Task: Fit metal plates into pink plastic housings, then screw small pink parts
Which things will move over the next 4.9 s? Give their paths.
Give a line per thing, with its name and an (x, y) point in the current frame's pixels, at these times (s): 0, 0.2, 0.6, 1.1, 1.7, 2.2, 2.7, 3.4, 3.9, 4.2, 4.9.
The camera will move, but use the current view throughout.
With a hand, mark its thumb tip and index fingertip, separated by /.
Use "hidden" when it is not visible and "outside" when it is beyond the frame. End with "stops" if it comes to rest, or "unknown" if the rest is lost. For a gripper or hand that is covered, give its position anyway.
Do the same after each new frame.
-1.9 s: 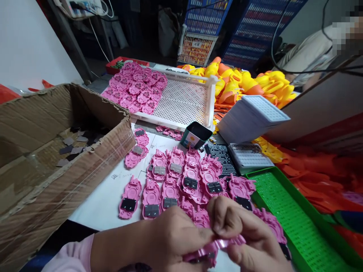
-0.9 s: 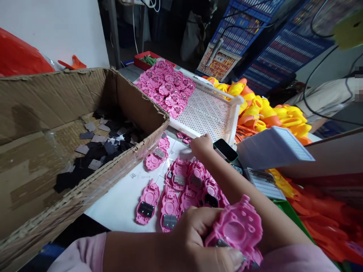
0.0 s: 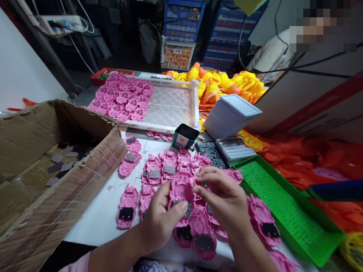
pink plastic housing with metal plate: (181, 196) (184, 198) (194, 206) (190, 207) (185, 207) (186, 212) (186, 219) (195, 212) (188, 221) (188, 220) (197, 222)
left hand: (186, 198)/(188, 180) (190, 201)/(188, 182) (194, 214)/(183, 186) (185, 194)/(182, 209) (186, 207)/(185, 209) (189, 214)/(186, 215) (194, 223)/(190, 222) (194, 213)/(181, 222) (197, 227)/(185, 230) (197, 225)/(183, 231) (191, 221)/(180, 231)
right hand: (193, 186)/(197, 183) (199, 191)/(196, 187) (209, 193)/(205, 191) (201, 208)/(196, 199) (200, 210)/(195, 202) (201, 222)/(199, 211) (198, 224)/(195, 217) (198, 214)/(200, 219) (199, 228)/(198, 218) (199, 224)/(195, 219) (194, 227)/(198, 227)

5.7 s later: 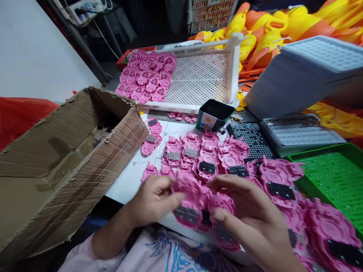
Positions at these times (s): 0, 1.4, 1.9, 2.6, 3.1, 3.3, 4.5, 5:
pink plastic housing with metal plate: (188, 200) (148, 178) stops
pink plastic housing with metal plate: (150, 144) (148, 144) (172, 138) (199, 154) (213, 162) (223, 184) (203, 214) (198, 229)
left hand: (183, 195)/(171, 201) (154, 152)/(145, 154) (164, 144)/(175, 160) (194, 158)/(215, 170) (204, 178)/(198, 171) (209, 202)/(198, 170) (197, 183)/(207, 224) (208, 202)/(207, 215)
right hand: (213, 206)/(219, 181) (207, 203)/(206, 194) (210, 199)/(205, 195) (203, 190)/(196, 182) (254, 205)/(267, 208) (300, 205)/(327, 208) (225, 183)/(220, 178) (213, 192)/(208, 194)

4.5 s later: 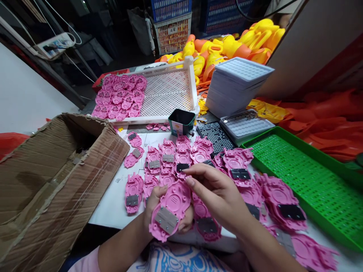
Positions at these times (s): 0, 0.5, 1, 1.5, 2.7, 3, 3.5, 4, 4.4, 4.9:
pink plastic housing with metal plate: (171, 210) (167, 225) (182, 231) (173, 203) (101, 200) (95, 197) (87, 199) (142, 201) (155, 205) (168, 210)
left hand: (166, 185)/(180, 220) (176, 199)/(182, 213) (177, 201)/(185, 208) (180, 211)/(182, 212) (115, 204)/(120, 215) (107, 200)/(111, 213) (111, 199)/(115, 208) (160, 201)/(164, 197) (174, 202)/(176, 198) (176, 215)/(178, 202)
right hand: (188, 179)/(183, 176) (182, 189)/(179, 193) (182, 188)/(178, 189) (191, 181)/(187, 179) (149, 138)/(152, 139) (152, 137)/(154, 133) (142, 137)/(147, 135) (169, 183)/(161, 181) (178, 183)/(170, 181) (182, 185)/(184, 172)

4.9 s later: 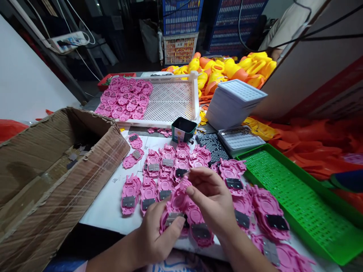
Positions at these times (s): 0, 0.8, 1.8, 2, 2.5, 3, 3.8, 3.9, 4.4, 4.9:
pink plastic housing with metal plate: (178, 206) (176, 212) (173, 222) (171, 223) (108, 205) (119, 196) stops
pink plastic housing with metal plate: (133, 159) (133, 159) (133, 159) (133, 159) (133, 159) (133, 159) (135, 158) (134, 156) (167, 163) (174, 166)
left hand: (176, 216)/(178, 204) (172, 226)/(173, 215) unknown
right hand: (186, 187)/(189, 175) (180, 211)/(172, 210) (178, 227)/(173, 221) (173, 229)/(170, 224) (165, 227)/(160, 216) (160, 229)/(155, 224) (163, 226)/(158, 226) (163, 224)/(159, 224) (166, 210)/(159, 206) (164, 214)/(159, 209)

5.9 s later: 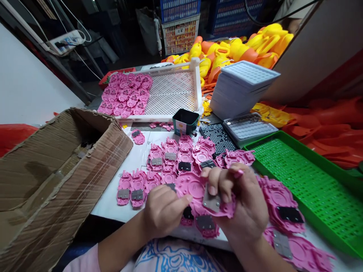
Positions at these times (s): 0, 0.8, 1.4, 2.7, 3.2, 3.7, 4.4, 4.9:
pink plastic housing with metal plate: (203, 195) (188, 178) (190, 194) (136, 219) (115, 211) (128, 215) (140, 204) (179, 183)
left hand: (181, 202)/(189, 199) (195, 178)/(198, 173) (195, 202)/(191, 201) (147, 212)/(143, 220) (126, 203)/(127, 211) (137, 205)/(135, 212) (148, 193)/(146, 195) (189, 180)/(183, 182)
right hand: (237, 168)/(231, 171) (209, 192)/(209, 183) (192, 174)/(189, 172) (151, 135)/(153, 133) (147, 136)/(149, 131) (150, 140)/(152, 135) (153, 173)/(149, 172) (184, 174)/(184, 169)

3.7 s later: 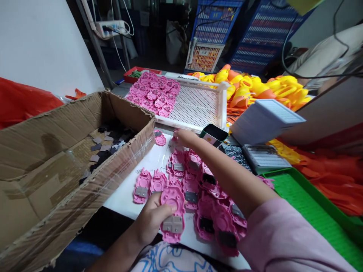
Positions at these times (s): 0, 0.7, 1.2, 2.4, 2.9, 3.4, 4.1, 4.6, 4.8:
pink plastic housing with metal plate: (172, 214) (193, 203) (233, 192) (230, 203) (228, 202) (228, 202) (232, 207) (219, 193) (199, 180)
left hand: (178, 205)/(170, 211) (199, 195)/(190, 197) (243, 192)/(232, 192) (231, 196)/(223, 205) (214, 185)/(219, 188) (219, 185)/(221, 195) (232, 185)/(217, 193) (215, 165)/(207, 175) (197, 155)/(190, 169)
right hand: (173, 142)/(173, 138) (208, 177)/(203, 175) (239, 185)/(241, 180) (248, 194)/(234, 185) (246, 198)/(232, 189) (237, 194)/(237, 187) (245, 203)/(244, 189) (241, 215)/(236, 185) (242, 205)/(233, 187)

